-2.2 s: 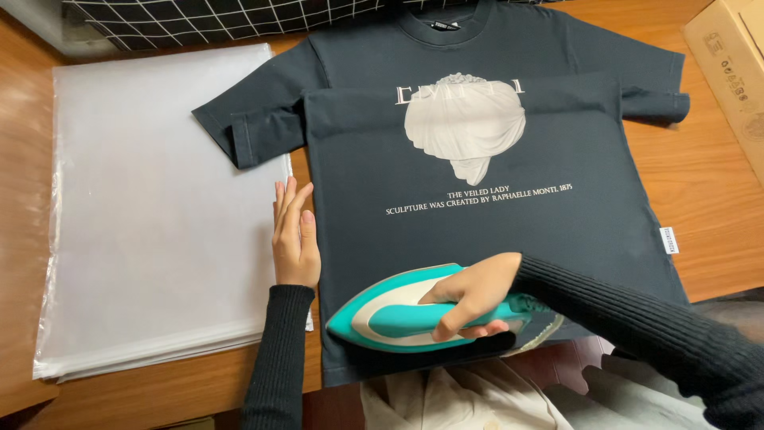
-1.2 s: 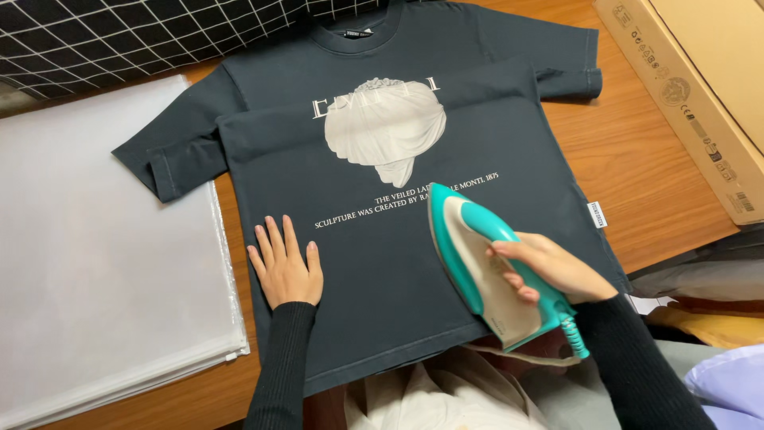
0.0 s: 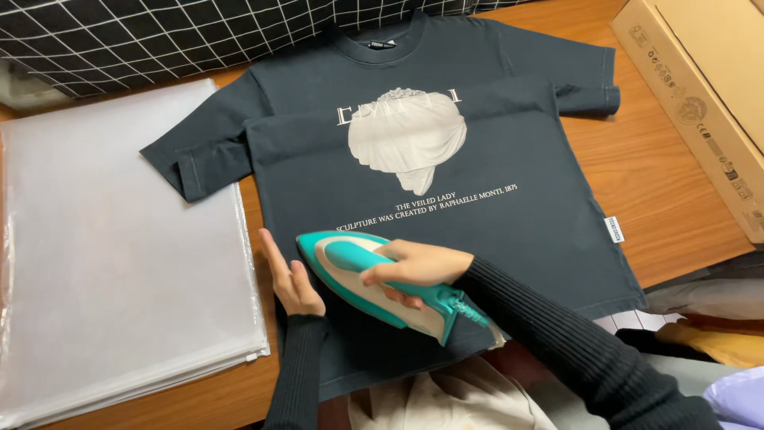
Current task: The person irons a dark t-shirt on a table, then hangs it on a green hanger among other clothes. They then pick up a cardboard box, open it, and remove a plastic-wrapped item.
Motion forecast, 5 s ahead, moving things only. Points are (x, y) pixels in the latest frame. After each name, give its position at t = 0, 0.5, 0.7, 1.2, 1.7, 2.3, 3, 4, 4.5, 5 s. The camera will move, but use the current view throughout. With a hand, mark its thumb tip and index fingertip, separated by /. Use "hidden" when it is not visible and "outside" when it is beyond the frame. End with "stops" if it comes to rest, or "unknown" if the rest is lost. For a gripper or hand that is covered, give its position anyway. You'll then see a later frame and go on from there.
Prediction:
teal and white iron: (382, 283) (466, 215) (520, 198) (549, 192) (445, 217) (334, 227) (371, 287) (449, 293) (593, 265) (472, 292)
left hand: (292, 262)/(261, 232) (326, 251)/(304, 226) (325, 251)/(304, 227) (324, 252)/(303, 225) (305, 244)/(297, 218) (218, 244)/(209, 220) (213, 238)/(206, 212) (317, 244)/(298, 222) (314, 249)/(293, 222) (303, 247)/(276, 220)
right hand: (365, 281)/(383, 291) (455, 181)/(453, 194) (521, 159)/(516, 171) (568, 143)/(563, 156) (448, 172)/(443, 187) (312, 202)/(316, 215) (375, 298)/(388, 306) (440, 281)/(447, 295) (610, 236)/(597, 252) (471, 284)/(472, 296)

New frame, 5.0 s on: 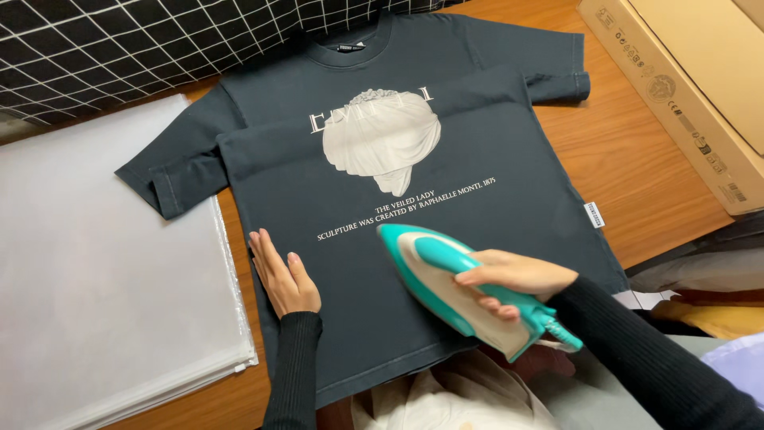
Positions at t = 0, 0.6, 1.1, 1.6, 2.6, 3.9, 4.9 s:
teal and white iron: (460, 287) (430, 223) (539, 177) (459, 205) (329, 260) (515, 268) (397, 270)
left hand: (289, 254)/(260, 230) (299, 254)/(266, 235) (297, 257)/(269, 236) (291, 249)/(268, 227) (201, 262)/(184, 240) (315, 257)/(289, 233) (313, 260)/(289, 234)
right hand: (459, 279)/(460, 290) (415, 194)/(416, 205) (549, 128)/(543, 146) (469, 150)/(461, 167) (317, 252)/(325, 266) (515, 247)/(517, 264) (383, 261)/(394, 271)

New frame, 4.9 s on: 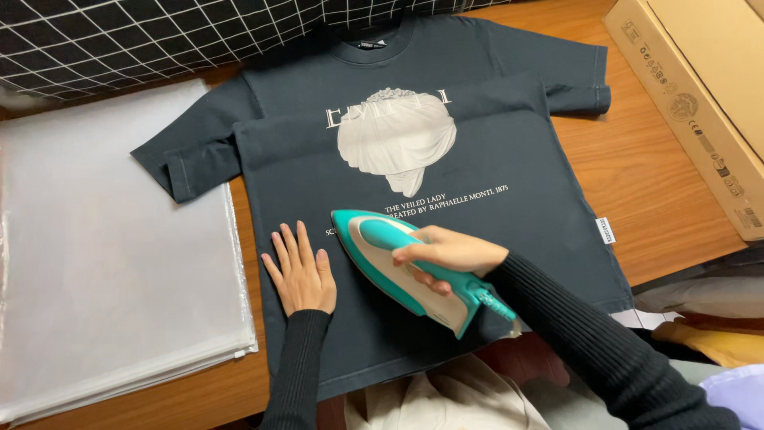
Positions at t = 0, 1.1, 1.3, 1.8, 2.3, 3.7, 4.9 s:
teal and white iron: (406, 269) (515, 196) (468, 205) (347, 231) (330, 241) (580, 269) (488, 206)
left hand: (321, 253)/(299, 225) (324, 250)/(304, 225) (320, 249)/(305, 221) (238, 237)/(221, 210) (219, 236)/(218, 209) (309, 247)/(295, 221) (311, 245)/(282, 225)
right hand: (393, 258)/(402, 269) (546, 141)/(534, 154) (490, 154)/(480, 169) (325, 199)/(331, 214) (324, 232)/(328, 245) (602, 233)/(588, 246) (490, 161)/(486, 175)

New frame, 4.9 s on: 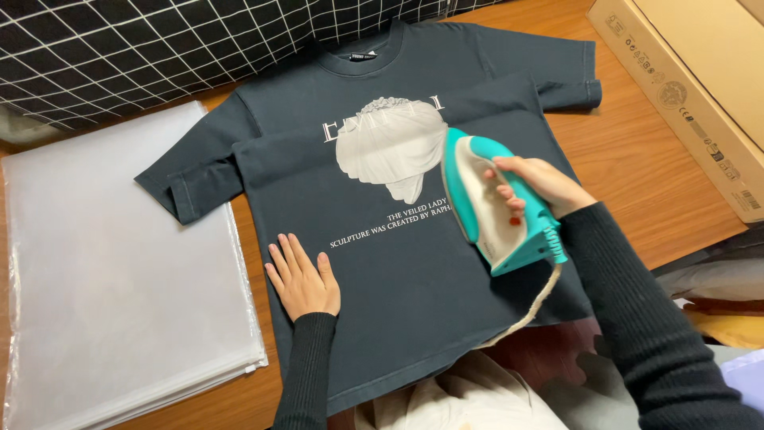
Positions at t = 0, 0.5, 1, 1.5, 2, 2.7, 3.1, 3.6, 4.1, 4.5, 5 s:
teal and white iron: (495, 205) (532, 188) (635, 148) (724, 147) (708, 155) (668, 120) stops
dark printed t-shirt: (405, 197) (405, 197) (405, 197) (405, 197) (405, 197) (405, 197) (405, 197) (404, 197) (407, 201) (407, 220) (409, 209)
right hand: (494, 161)/(491, 175) (555, 134)/(550, 155) (672, 159)/(665, 161) (743, 166)/(763, 168) (730, 170)/outside (714, 194)/outside (521, 179)/(532, 152) (470, 183)/(480, 152) (477, 188)/(480, 162) (498, 192)/(495, 186) (506, 181)/(500, 183)

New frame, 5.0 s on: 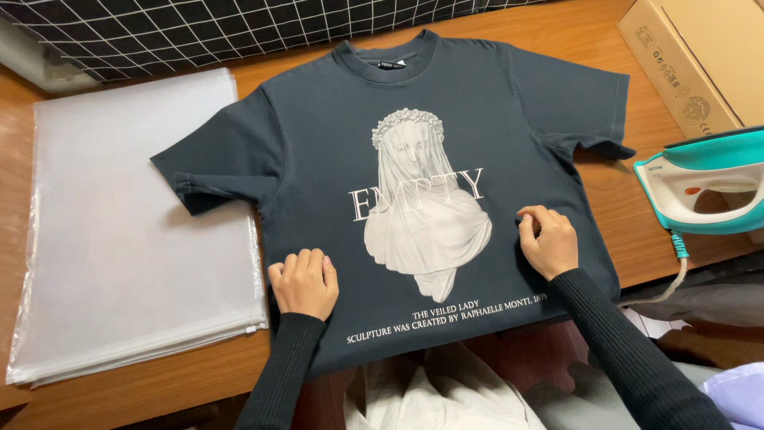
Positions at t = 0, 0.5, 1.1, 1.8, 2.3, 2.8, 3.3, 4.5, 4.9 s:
left hand: (325, 259)/(320, 269) (385, 220)/(374, 188) (385, 220)/(369, 192) (332, 229)/(317, 201) (374, 239)/(352, 208) (384, 264)/(364, 229) (325, 263)/(303, 235) (333, 184)/(321, 157) (407, 187)/(401, 155)
right hand: (528, 216)/(521, 217) (412, 211)/(405, 186) (411, 219)/(406, 190) (502, 210)/(503, 181) (474, 217)/(479, 188) (485, 248)/(486, 216) (553, 240)/(556, 210) (501, 162)/(500, 137) (411, 186)/(408, 154)

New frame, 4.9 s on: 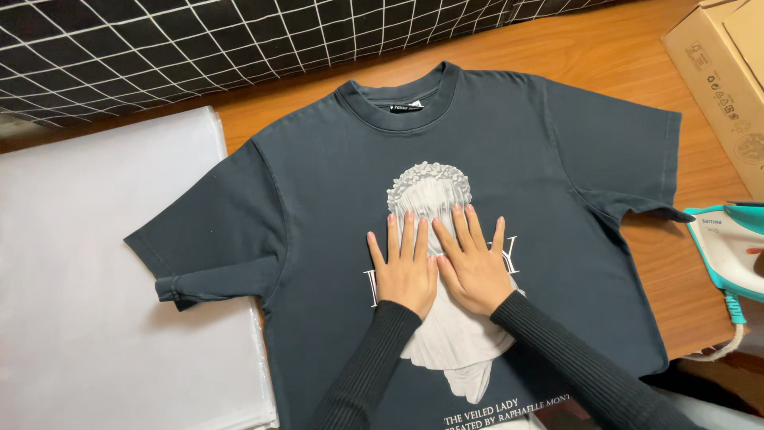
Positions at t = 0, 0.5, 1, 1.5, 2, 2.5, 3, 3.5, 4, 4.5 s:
dark printed t-shirt: (454, 311) (454, 311) (454, 311) (454, 311) (454, 311) (454, 311) (454, 311) (451, 292) (452, 284) (446, 321)
left hand: (433, 258)/(425, 221) (427, 210)/(418, 175) (413, 155)/(386, 128) (373, 128)/(351, 100) (410, 227)/(388, 189) (370, 165)/(348, 131) (356, 124)/(338, 93) (348, 111)/(332, 87) (349, 94)/(332, 98) (338, 115)/(324, 119)
right hand: (438, 258)/(434, 221) (435, 208)/(429, 175) (425, 152)/(446, 118) (470, 109)/(468, 80) (446, 215)/(451, 180) (475, 144)/(481, 108) (475, 96)/(473, 69) (448, 87)/(453, 52) (492, 80)/(490, 71) (569, 94)/(555, 76)

